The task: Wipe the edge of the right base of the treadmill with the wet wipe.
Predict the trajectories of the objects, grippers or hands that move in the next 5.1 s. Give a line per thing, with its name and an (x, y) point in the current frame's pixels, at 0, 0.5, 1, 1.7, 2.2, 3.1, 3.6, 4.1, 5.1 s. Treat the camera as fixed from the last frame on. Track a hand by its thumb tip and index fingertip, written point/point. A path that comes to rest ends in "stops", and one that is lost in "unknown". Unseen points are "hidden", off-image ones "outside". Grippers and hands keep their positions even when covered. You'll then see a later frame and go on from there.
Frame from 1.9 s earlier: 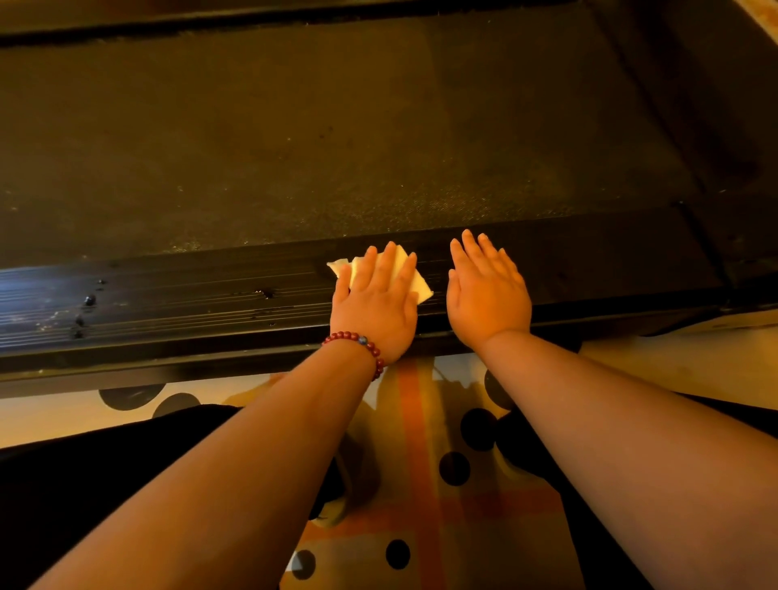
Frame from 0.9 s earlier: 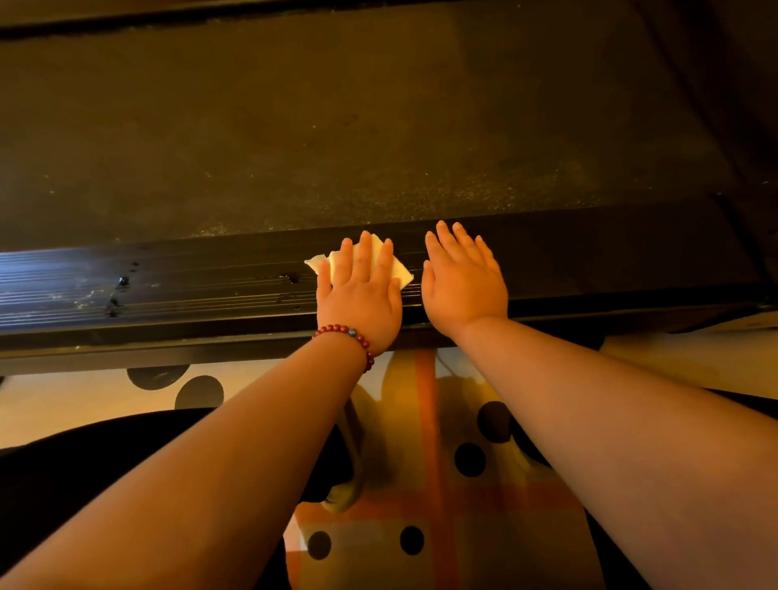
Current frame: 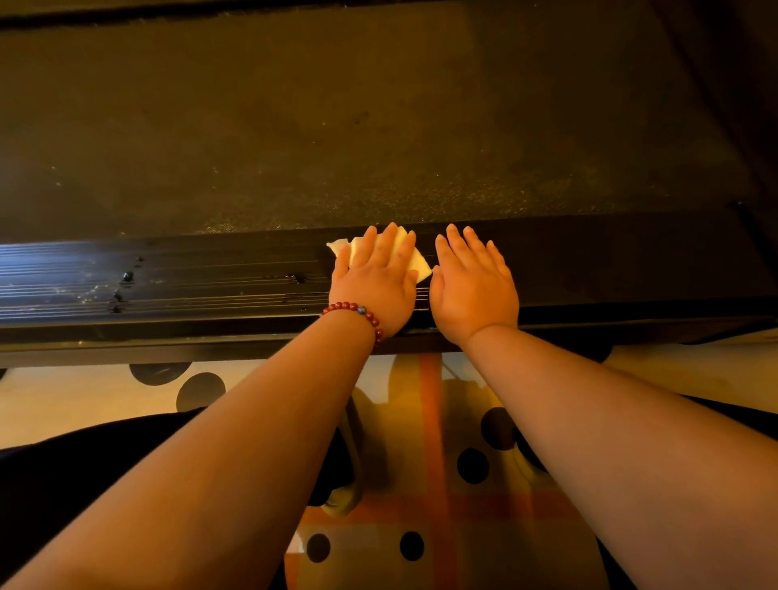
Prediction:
white wet wipe: (381, 255) (344, 266) (340, 280) (348, 283) (327, 253) (324, 249) (338, 264) (314, 262) (308, 268)
left hand: (410, 268)/(408, 224) (377, 279)/(370, 237) (374, 287)/(364, 245) (381, 291)/(365, 239) (360, 260)/(343, 219) (357, 256)/(344, 215) (367, 273)/(358, 229) (349, 271)/(331, 228) (341, 275)/(328, 232)
right hand: (437, 262)/(440, 229) (437, 264)/(440, 230) (437, 263)/(441, 229) (437, 262)/(440, 229) (396, 251)/(397, 221) stops

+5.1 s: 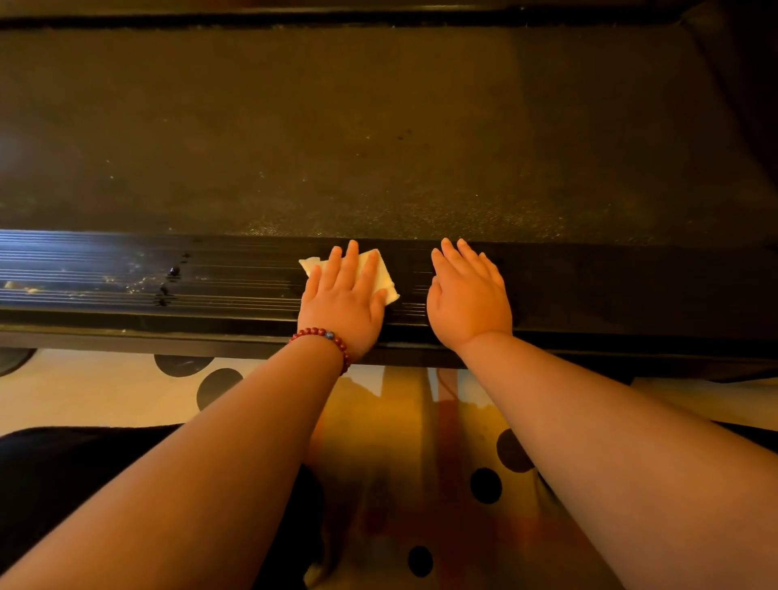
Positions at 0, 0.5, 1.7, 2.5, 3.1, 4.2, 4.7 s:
white wet wipe: (350, 277) (339, 251) (324, 264) (327, 272) (318, 272) (329, 281) (324, 275)
left hand: (381, 286)/(371, 244) (369, 257)/(360, 219) (354, 278)/(347, 234) (357, 286)/(350, 240) (272, 272)/(268, 235) stops
right hand: (435, 271)/(435, 241) (431, 273)/(430, 245) (386, 280)/(392, 251) (387, 281)/(392, 250) (294, 291)/(302, 254) (296, 300)/(311, 259) (295, 292)/(303, 253)

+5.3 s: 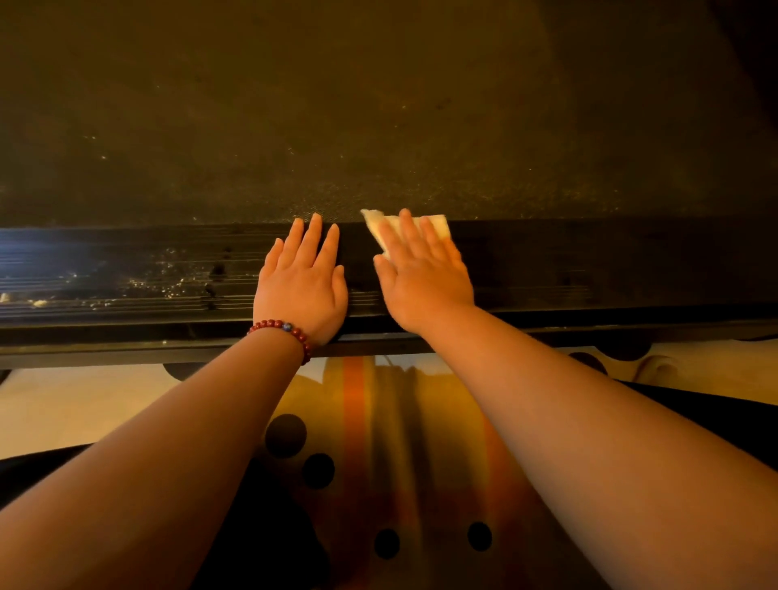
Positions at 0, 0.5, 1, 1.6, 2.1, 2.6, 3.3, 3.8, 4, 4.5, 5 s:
white wet wipe: (410, 236) (438, 234) (421, 252) (384, 274) (387, 273) (413, 272) (411, 255) (418, 263) (350, 287) (419, 264) (430, 246)
left hand: (341, 262)/(331, 221) (339, 262)/(331, 219) (322, 260)/(324, 219) (317, 263)/(321, 220) (300, 272)/(301, 227) stops
right hand: (381, 252)/(387, 210) (399, 243)/(423, 204) (385, 265)/(401, 221) (361, 294)/(364, 245) (363, 290)/(366, 246) (382, 285)/(391, 241) (379, 269)/(387, 229) (382, 276)/(393, 234) (327, 313)/(328, 264) (386, 276)/(397, 234) (390, 259)/(412, 218)

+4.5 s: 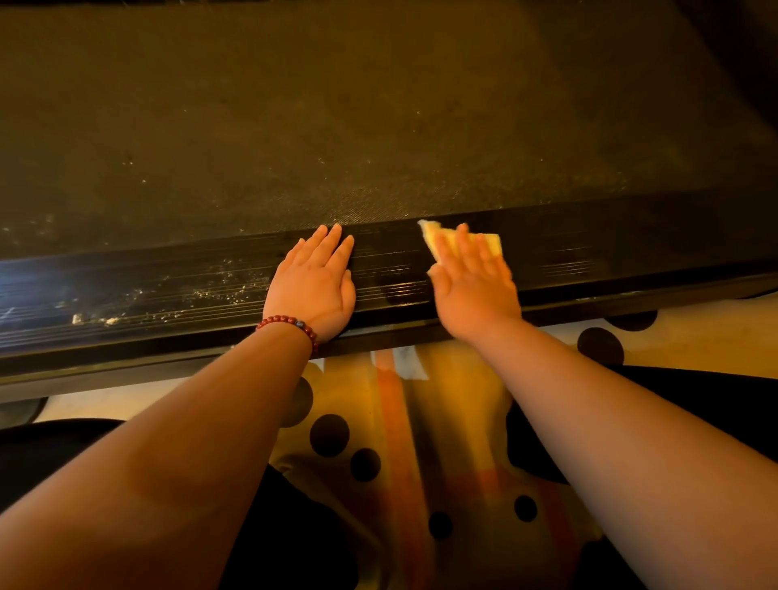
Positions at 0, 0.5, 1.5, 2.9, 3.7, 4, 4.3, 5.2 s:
white wet wipe: (463, 251) (469, 234) (416, 229) (440, 260) (424, 263) (376, 270) (375, 270) (370, 241)
left hand: (350, 266)/(348, 229) (352, 265)/(348, 229) (352, 264)/(348, 231) (313, 282)/(301, 241) stops
right hand: (435, 264)/(439, 226) (434, 249)/(449, 211) (397, 244)/(395, 210) (406, 274)/(416, 235) (388, 278)/(405, 236) (355, 295)/(355, 251) (346, 296)/(348, 251) (346, 262)/(349, 220)

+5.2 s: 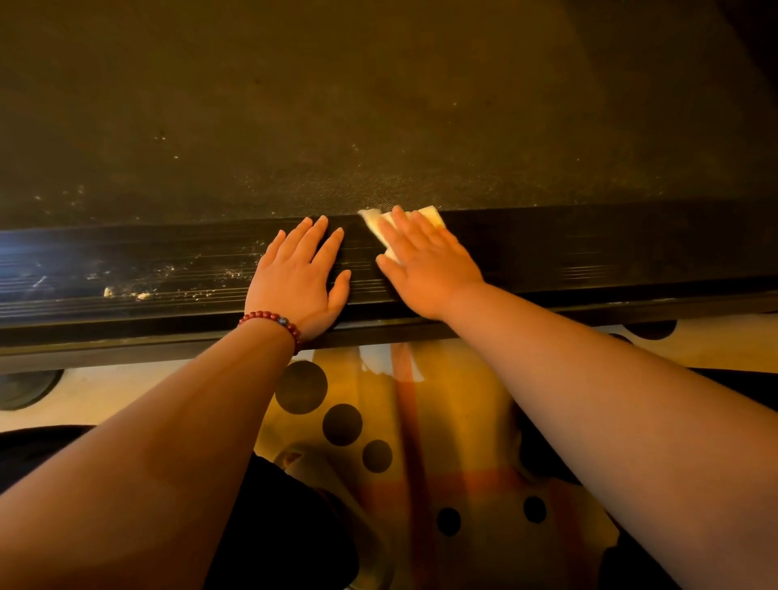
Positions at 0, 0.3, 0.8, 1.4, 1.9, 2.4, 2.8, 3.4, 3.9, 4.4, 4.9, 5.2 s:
white wet wipe: (406, 231) (397, 228) (404, 245) (437, 258) (429, 255) (392, 253) (378, 254) (387, 255) (377, 257) (368, 249) (391, 223) (347, 229)
left hand: (347, 268)/(337, 225) (348, 266)/(338, 224) (347, 267)/(337, 224) (346, 266)/(338, 225) (341, 267)/(335, 223) (316, 276)/(305, 219) stops
right hand: (381, 251)/(385, 209) (369, 247)/(374, 206) (379, 266)/(381, 224) (402, 285)/(413, 235) (386, 277)/(407, 229) (357, 273)/(373, 228) (343, 270)/(361, 228) (340, 270)/(367, 227) (337, 280)/(358, 234) (339, 272)/(351, 226) (353, 235)/(373, 200) (326, 244)/(329, 209)

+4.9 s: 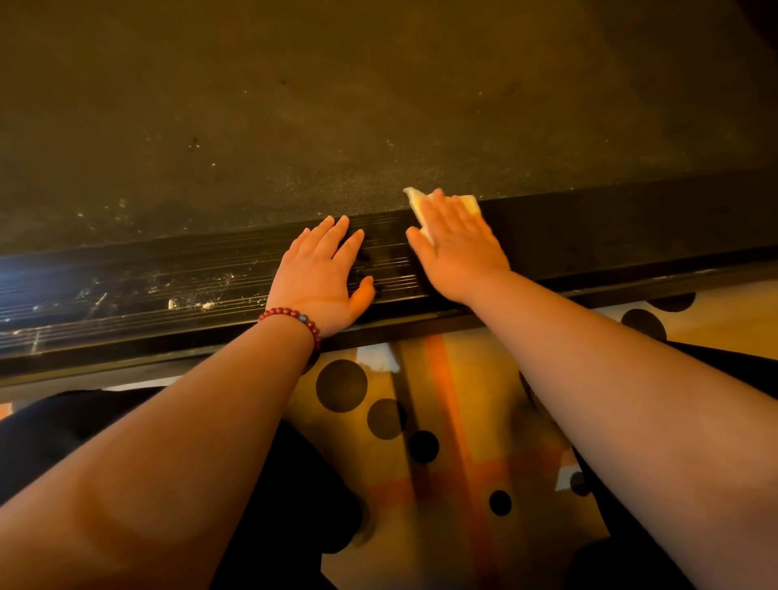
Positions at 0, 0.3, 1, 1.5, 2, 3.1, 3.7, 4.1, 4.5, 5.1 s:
white wet wipe: (445, 215) (404, 224) (476, 247) (461, 260) (436, 265) (410, 256) (434, 227) (425, 215) (428, 216) (445, 252)
left hand: (373, 272)/(360, 220) (374, 272)/(359, 220) (372, 273)/(360, 221) (365, 271)/(353, 223) (338, 286)/(318, 232) (334, 284)/(317, 231) stops
right hand: (410, 229)/(423, 193) (387, 240)/(382, 206) (433, 260)/(453, 220) (419, 276)/(440, 230) (389, 283)/(414, 236) (376, 276)/(390, 232) (386, 240)/(411, 202) (380, 223)/(401, 191) (393, 229)/(401, 196) (397, 266)/(424, 224)

